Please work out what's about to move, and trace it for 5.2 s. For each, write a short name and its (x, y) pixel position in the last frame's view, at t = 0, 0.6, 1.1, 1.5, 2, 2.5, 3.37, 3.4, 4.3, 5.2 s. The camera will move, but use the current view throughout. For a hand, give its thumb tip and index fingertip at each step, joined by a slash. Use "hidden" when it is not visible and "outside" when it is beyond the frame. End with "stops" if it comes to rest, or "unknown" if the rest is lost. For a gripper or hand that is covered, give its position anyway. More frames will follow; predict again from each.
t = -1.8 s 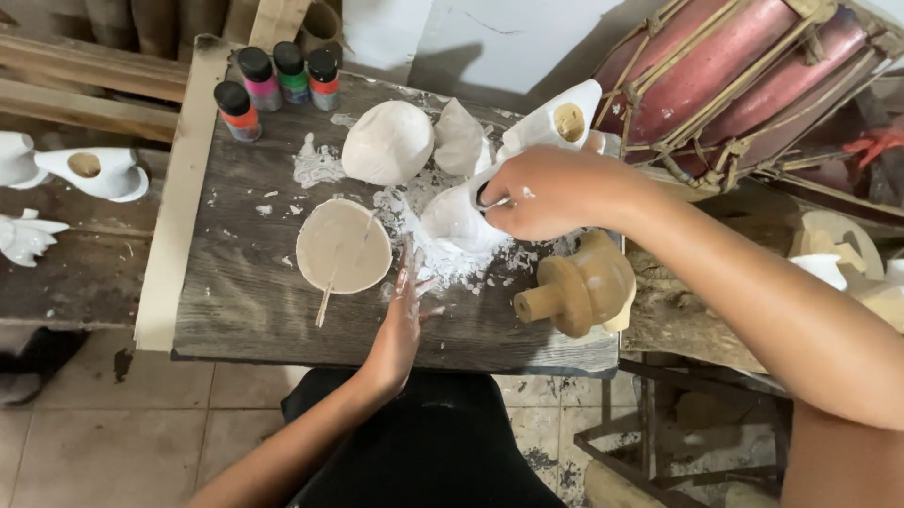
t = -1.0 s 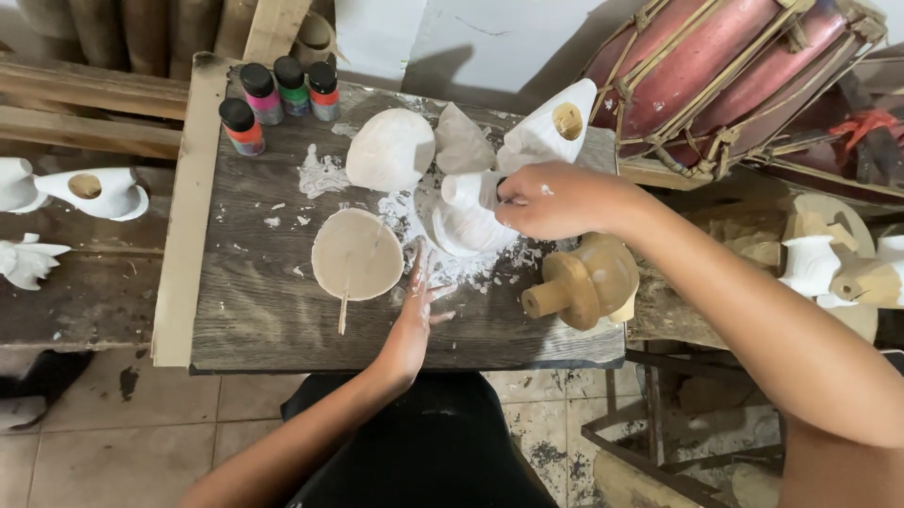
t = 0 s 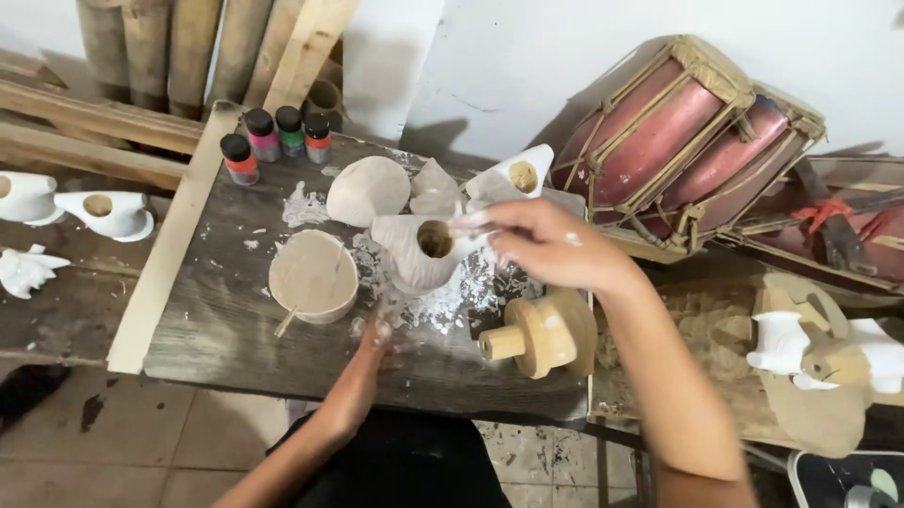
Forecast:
thin white-coated paintbrush: (339, 262) (339, 262) (339, 262) (339, 262) (339, 262) (339, 262) (339, 262) (339, 262) (332, 291) (393, 304)
left hand: (377, 328)/(383, 290) (513, 238)/(503, 236) (507, 209)/(512, 222) (485, 203)/(500, 187) (491, 204)/(495, 196) (425, 207)/(432, 195) (285, 215)/(297, 216) (280, 215)/(294, 216) (281, 265)/(271, 263) (268, 246)/(277, 242)
right hand: (490, 238)/(452, 223) (543, 232)/(534, 198) (561, 222)/(555, 190) (576, 222)/(582, 175) (544, 212)/(555, 169) (497, 208)/(507, 157) (371, 236)/(362, 236) (369, 240)/(358, 239) (305, 300)/(314, 287) (393, 317)/(386, 323)

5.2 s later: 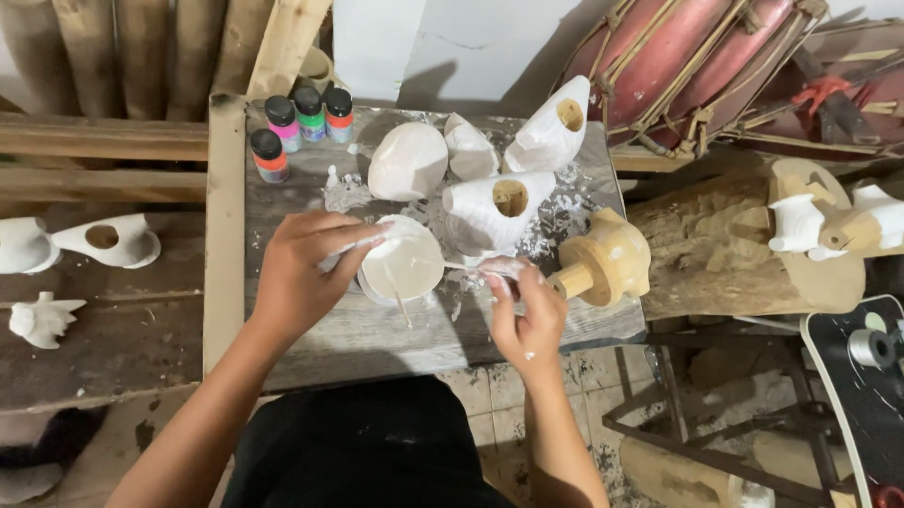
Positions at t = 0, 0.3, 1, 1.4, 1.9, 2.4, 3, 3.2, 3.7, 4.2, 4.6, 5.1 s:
thin white-coated paintbrush: (473, 268) (503, 255) (551, 273) (535, 269) (537, 257) (530, 285) (532, 281) (552, 271) (549, 271) (537, 271) (525, 275) (524, 277)
left hand: (374, 240)/(386, 234) (378, 237)/(383, 227) (386, 227)/(392, 214) (405, 228)/(411, 212) (408, 226)/(412, 212) (405, 222)/(408, 211) (413, 220)/(411, 206) (413, 216)/(415, 204) (415, 217)/(416, 211) (428, 231)/(429, 213) (429, 233)/(428, 215) (418, 215)/(418, 207)
right hand: (501, 280)/(494, 288) (568, 257)/(556, 254) (600, 288)/(592, 283) (581, 302)/(576, 299) (583, 294)/(581, 288) (576, 316)/(569, 316) (579, 309)/(571, 305) (609, 299)/(596, 296) (601, 281)/(589, 280) (590, 285)/(583, 272) (575, 302)/(571, 286) (569, 295)/(553, 291)

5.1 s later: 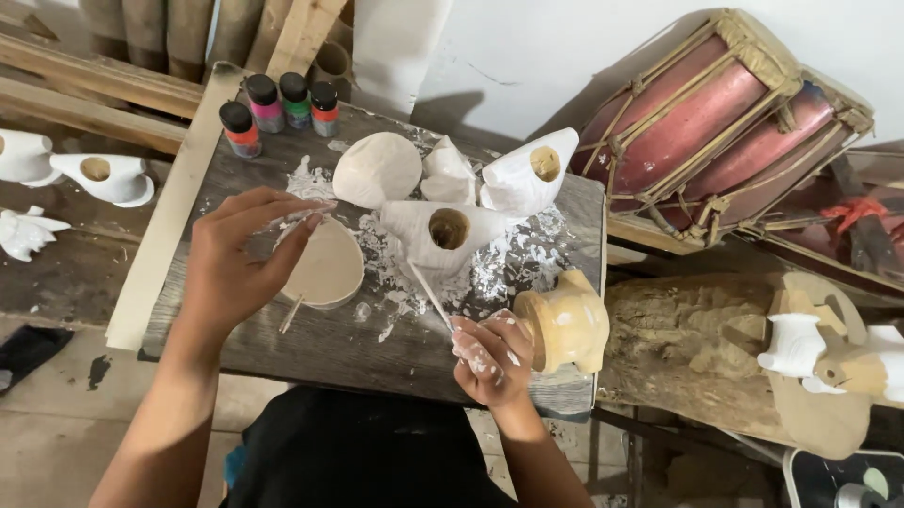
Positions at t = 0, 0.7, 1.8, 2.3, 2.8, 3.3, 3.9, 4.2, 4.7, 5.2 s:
thin white-coated paintbrush: (442, 313) (423, 295) (414, 321) (426, 291) (391, 318) (292, 282) (302, 268) (357, 285) (407, 297) (520, 308)
left hand: (319, 216)/(320, 207) (308, 221)/(312, 208) (295, 244)/(289, 240) (296, 245)/(290, 244) (276, 233)/(288, 228) (276, 238)/(272, 240) (282, 238)/(273, 234) (276, 221)/(285, 219) (291, 227)/(296, 220) (309, 228)/(312, 212)
right hand: (464, 344)/(449, 335) (441, 332)/(432, 323) (419, 343)/(416, 332) (441, 342)/(442, 329) (402, 365)/(406, 361) (294, 277)/(289, 281) (311, 279)/(306, 277) (378, 300)/(370, 296) (459, 321)/(452, 317) (574, 342)/(566, 341)

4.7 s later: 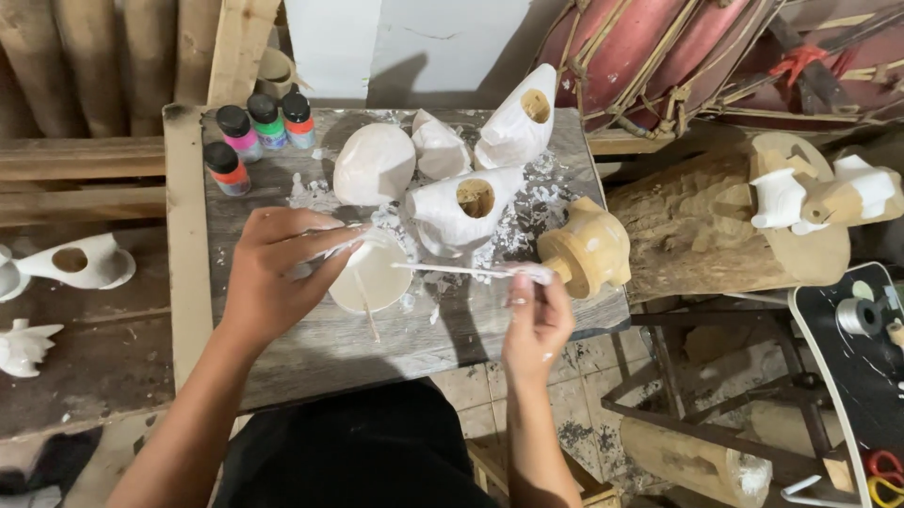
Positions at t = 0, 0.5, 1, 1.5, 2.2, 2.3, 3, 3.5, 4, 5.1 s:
thin white-coated paintbrush: (466, 271) (569, 246) (573, 249) (582, 224) (589, 208) (591, 201) (599, 197) (593, 199) (601, 200) (588, 210)
left hand: (350, 242)/(356, 234) (367, 237)/(368, 221) (446, 242)/(466, 225) (459, 256)/(490, 216) (457, 250)/(489, 214) (461, 244)/(490, 217) (472, 235)/(496, 219) stops
right hand: (522, 276)/(514, 275) (628, 260)/(620, 262) (613, 256)/(599, 251) (634, 234)/(617, 234) (633, 215)/(617, 209) (641, 206)/(633, 226) (649, 204)/(633, 214) (640, 206)/(640, 233) (650, 208)/(635, 207) (634, 217)/(618, 219)

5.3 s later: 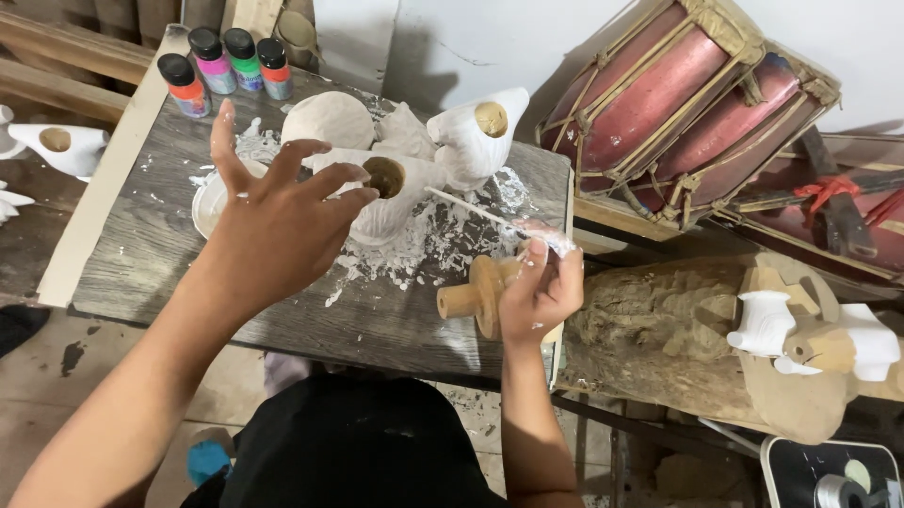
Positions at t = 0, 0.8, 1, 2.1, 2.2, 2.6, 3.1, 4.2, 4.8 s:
thin white-coated paintbrush: (494, 217) (430, 267) (418, 268) (422, 273) (427, 266) (436, 255) (405, 273) (411, 270) (370, 282)
left hand: (344, 208)/(370, 197) (335, 209)/(370, 200) (333, 207)/(365, 204) (311, 220)/(364, 199) (313, 212)/(362, 201) (316, 213)/(361, 204) (315, 213)/(357, 204) (308, 204)/(352, 196) (305, 205)/(350, 200)
right hand: (539, 246)/(529, 251) (460, 285)/(453, 275) (440, 282)/(432, 272) (443, 287)/(436, 276) (455, 285)/(450, 276) (470, 282)/(462, 270) (432, 291)/(422, 282) (445, 305)/(461, 316) (400, 304)/(375, 292)

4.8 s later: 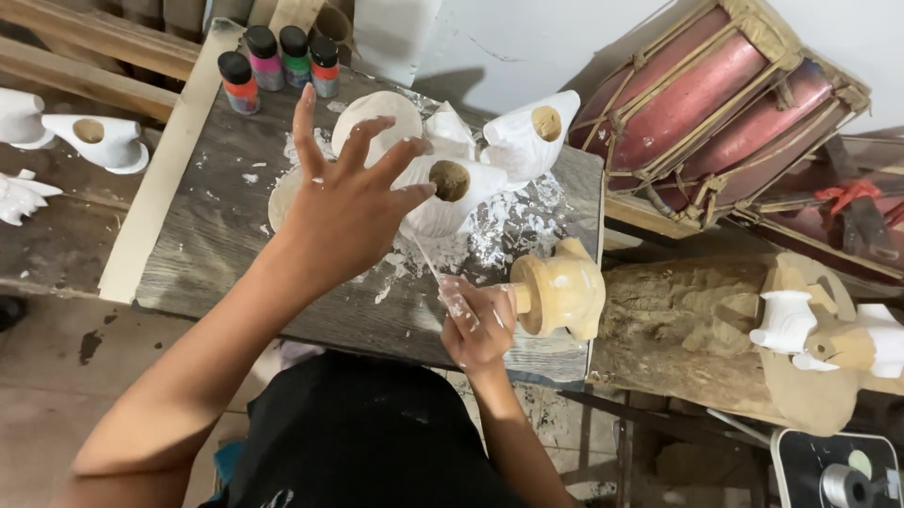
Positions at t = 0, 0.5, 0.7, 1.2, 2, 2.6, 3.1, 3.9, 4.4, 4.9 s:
thin white-coated paintbrush: (438, 278) (453, 278) (450, 287) (450, 261) (427, 260) (412, 259) (454, 269) (461, 277) (458, 267) (484, 259)
left hand: (380, 203)/(423, 199) (383, 193)/(422, 194) (380, 194)/(413, 198) (375, 186)/(406, 200) (397, 141)/(418, 178) (383, 159)/(399, 197) (380, 153)/(396, 189) (398, 151)/(400, 182) (408, 150)/(419, 178) (416, 149)/(407, 173)
right hand: (465, 300)/(444, 288) (479, 320)/(477, 311) (463, 327)/(475, 317) (473, 298)/(470, 285) (451, 291)/(438, 274) (427, 287)/(415, 273) (476, 309)/(454, 315) (481, 308)/(470, 303) (477, 298)/(474, 287) (515, 287)/(501, 273)

